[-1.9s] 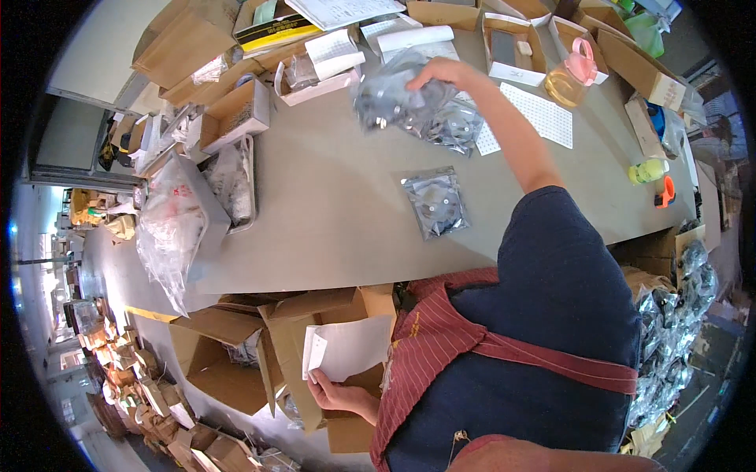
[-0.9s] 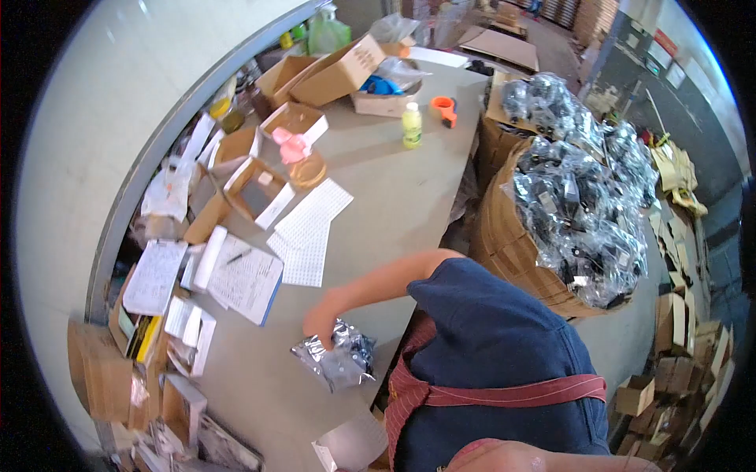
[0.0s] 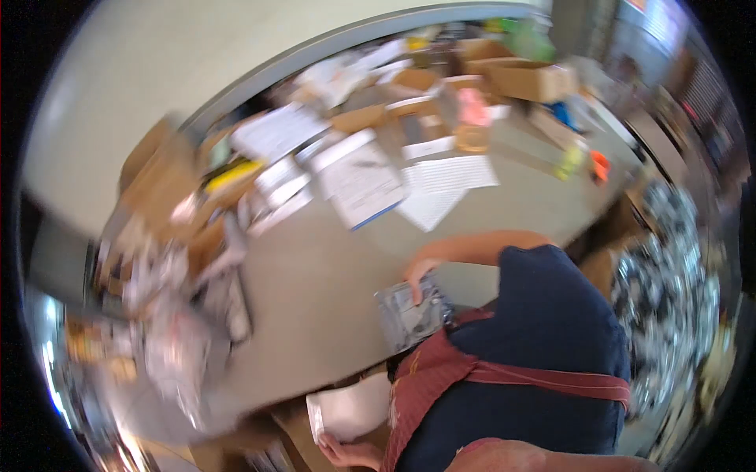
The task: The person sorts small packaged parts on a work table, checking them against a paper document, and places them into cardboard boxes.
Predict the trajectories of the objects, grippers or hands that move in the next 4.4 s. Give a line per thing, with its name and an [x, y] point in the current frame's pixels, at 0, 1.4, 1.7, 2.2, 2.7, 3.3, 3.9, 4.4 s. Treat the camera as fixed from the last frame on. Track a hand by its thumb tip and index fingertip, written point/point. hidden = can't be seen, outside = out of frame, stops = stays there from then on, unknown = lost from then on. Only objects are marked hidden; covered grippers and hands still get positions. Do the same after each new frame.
folded bundle of white label sheets: [348, 408] [349, 454] [326, 398] [391, 307] [380, 293] [342, 295] [349, 270] [340, 273]
white sticker sheet: [458, 173] [458, 173] [458, 173] [458, 173] [463, 167] [453, 181] [450, 182] [445, 189]
left hand: [323, 434]/[320, 429] [339, 469]/[336, 463] [337, 422]/[327, 415] [388, 348]/[386, 333] [376, 322]/[372, 313] [334, 318]/[330, 311] [337, 289]/[334, 282] [328, 293]/[325, 284]
right hand: [425, 299]/[412, 304] [319, 425]/[338, 429] [324, 375]/[329, 384] [430, 303]/[416, 304] [435, 211]/[441, 187] [433, 223]/[449, 201] [441, 221]/[440, 211] [432, 230]/[427, 220]

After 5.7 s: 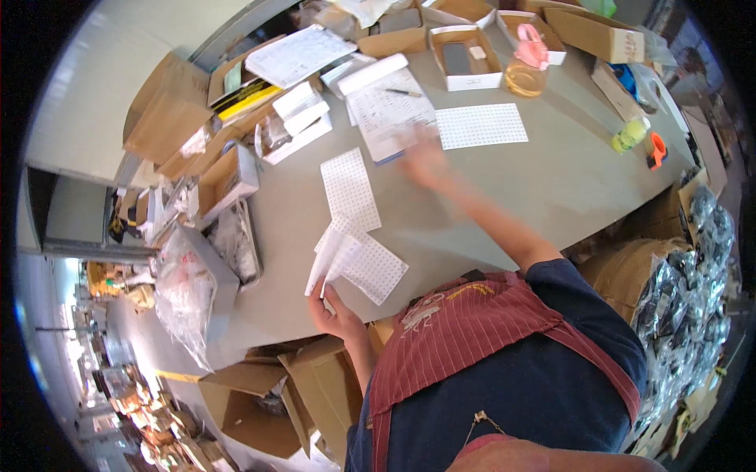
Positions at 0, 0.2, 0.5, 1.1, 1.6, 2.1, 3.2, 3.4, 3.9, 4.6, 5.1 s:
folded bundle of white label sheets: [332, 258] [334, 264] [367, 237] [403, 256] [402, 267] [410, 274] stops
white sticker sheet: [481, 125] [474, 132] [448, 230] stops
left hand: [328, 285]/[324, 276] [327, 292]/[324, 283] [347, 253]/[345, 243] [380, 256]/[374, 247] [378, 261]/[373, 256] [383, 265]/[379, 261] stops
right hand: [409, 165]/[408, 140] [452, 168]/[458, 139] [474, 256]/[466, 246] [424, 238]/[425, 226] [422, 244]/[418, 233] [421, 244]/[420, 233] [425, 196]/[427, 193] [427, 196]/[428, 193] [427, 198]/[428, 194] [415, 240]/[416, 233] [415, 245]/[414, 238]

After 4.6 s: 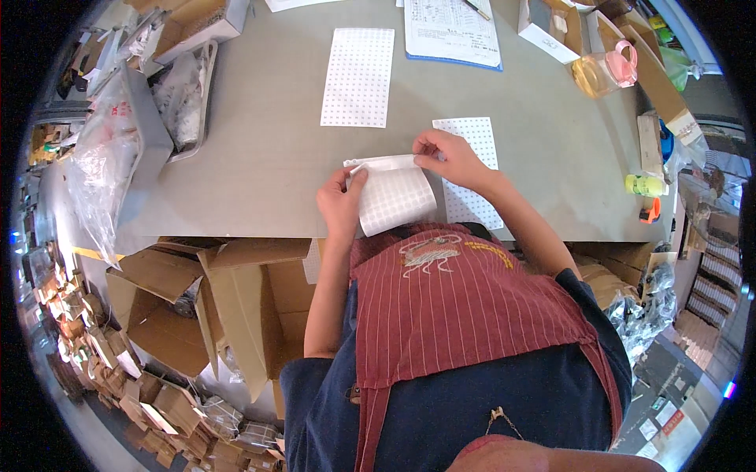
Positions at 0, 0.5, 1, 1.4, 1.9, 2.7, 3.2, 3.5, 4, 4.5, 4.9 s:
folded bundle of white label sheets: [393, 192] [393, 193] [392, 193] [391, 193] [391, 191] [390, 191] [385, 186] [378, 192] [386, 200] [447, 198] [446, 178]
white sticker sheet: [312, 262] [312, 262] [312, 262] [312, 262] [312, 262] [312, 262] [312, 262] [312, 262] [312, 262] [331, 261] [330, 254]
left hand: [362, 173]/[357, 170] [361, 172]/[357, 167] [361, 172]/[357, 167] [360, 170]/[357, 166] [359, 170]/[353, 166] [359, 170]/[355, 167] [352, 168]/[350, 162] [341, 179]/[339, 172] [261, 283]/[257, 275] [339, 265]/[316, 265] [333, 259]/[311, 259]
right hand: [418, 161]/[420, 153] [417, 167]/[419, 158] [416, 163]/[418, 152] [417, 166]/[416, 160] [441, 119]/[441, 117] [441, 118]/[451, 117] [434, 142]/[438, 137] [395, 154]/[390, 138] [393, 169]/[388, 157] [441, 147]/[440, 135] [435, 138]/[435, 132]

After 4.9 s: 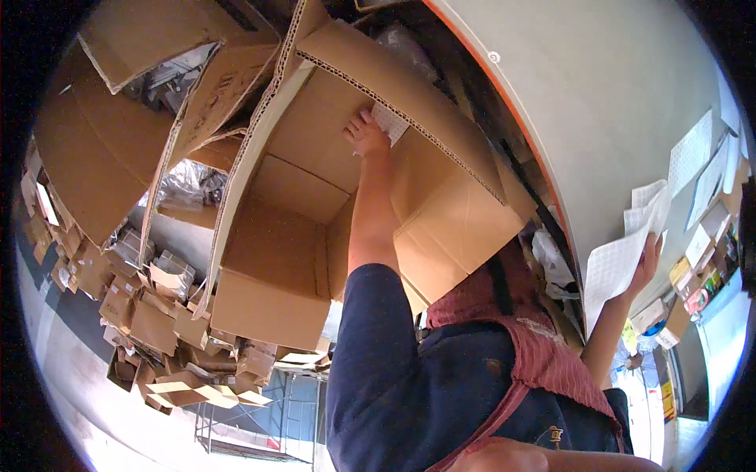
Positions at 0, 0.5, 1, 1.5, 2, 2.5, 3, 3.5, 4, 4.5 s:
folded bundle of white label sheets: [620, 254] [599, 235] [637, 319] [616, 295] [612, 275] [593, 290] [590, 291] [594, 298] [579, 299] [585, 294]
white sticker sheet: [387, 123] [346, 215] [628, 280] [650, 238] [669, 267] stops
left hand: [385, 131]/[363, 109] [315, 189]/[324, 192] [663, 253]/[665, 252] [655, 239]/[665, 241] [631, 261]/[645, 235] [608, 261]/[616, 251] [602, 261]/[609, 251] [608, 267]/[610, 257] [588, 275]/[594, 269] [596, 270]/[600, 264]
right hand: [653, 241]/[649, 225] [640, 236]/[638, 211] [646, 333]/[658, 307] [625, 306]/[631, 293] [621, 283]/[632, 266] [623, 279]/[630, 278] [622, 280]/[625, 279] [624, 290]/[627, 292] [635, 265]/[633, 260] [640, 241]/[633, 237]

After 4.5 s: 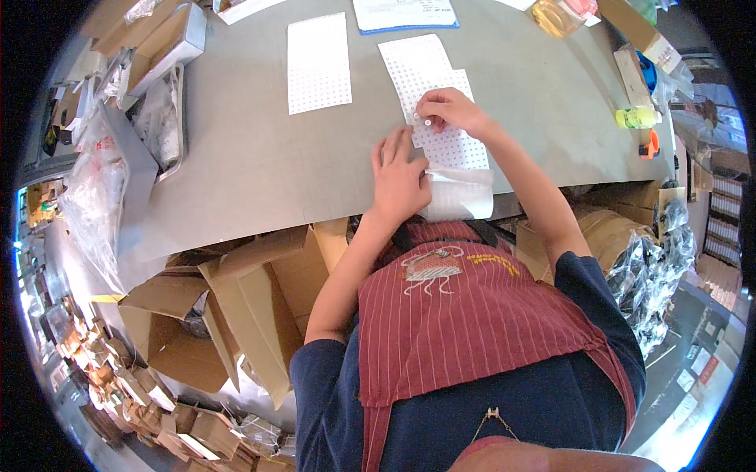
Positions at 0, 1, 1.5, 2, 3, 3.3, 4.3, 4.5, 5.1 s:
white sticker sheet: [419, 77] [419, 77] [412, 82] [413, 73] [421, 74] [430, 87] [425, 82] [425, 85] [429, 90]
left hand: [425, 178]/[422, 170] [426, 175]/[424, 166] [425, 173]/[422, 165] [425, 173]/[424, 162] [424, 173]/[423, 163] [424, 171]/[420, 159] [416, 162]/[412, 156] [411, 168]/[406, 162] [398, 168]/[402, 153]
right hand: [421, 111]/[421, 117] [412, 112]/[416, 108] [415, 101]/[428, 95] [417, 114]/[415, 106] [420, 108]/[431, 93] [450, 78]/[463, 66] [448, 108]/[463, 72] [449, 111]/[463, 73] [445, 118]/[457, 86]

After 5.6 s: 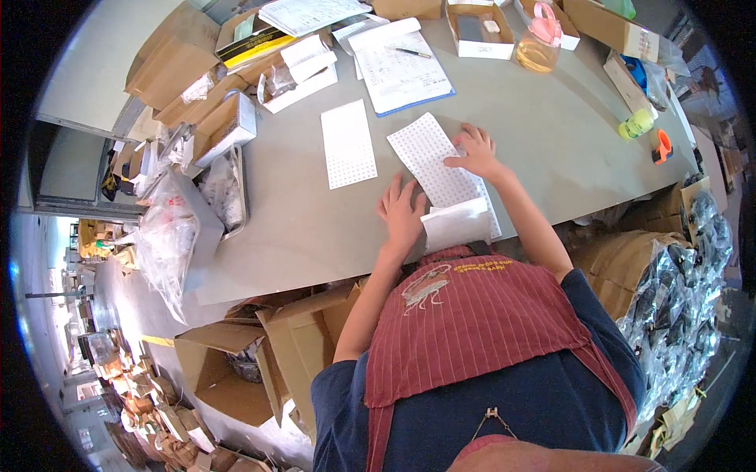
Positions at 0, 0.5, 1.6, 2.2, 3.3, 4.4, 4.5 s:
folded bundle of white label sheets: [456, 225] [456, 225] [456, 225] [447, 222] [411, 207] [420, 191] [425, 182]
white sticker sheet: [428, 158] [438, 156] [460, 165] [367, 160] [214, 375] [256, 356] [256, 356]
white sticker sheet: [467, 192] [467, 192] [465, 192] [360, 199] [230, 394] [268, 347] hidden
left hand: [423, 198]/[416, 184] [425, 189]/[418, 176] [449, 179]/[447, 179] [345, 184]/[340, 180] [227, 393]/[222, 390] [227, 381]/[223, 384] [212, 338]/[203, 336]
right hand: [446, 162]/[457, 141] [456, 166]/[453, 160] [500, 190]/[506, 178] [469, 217]/[467, 205] [423, 179]/[420, 171] [430, 169]/[430, 157] [442, 165]/[442, 152]

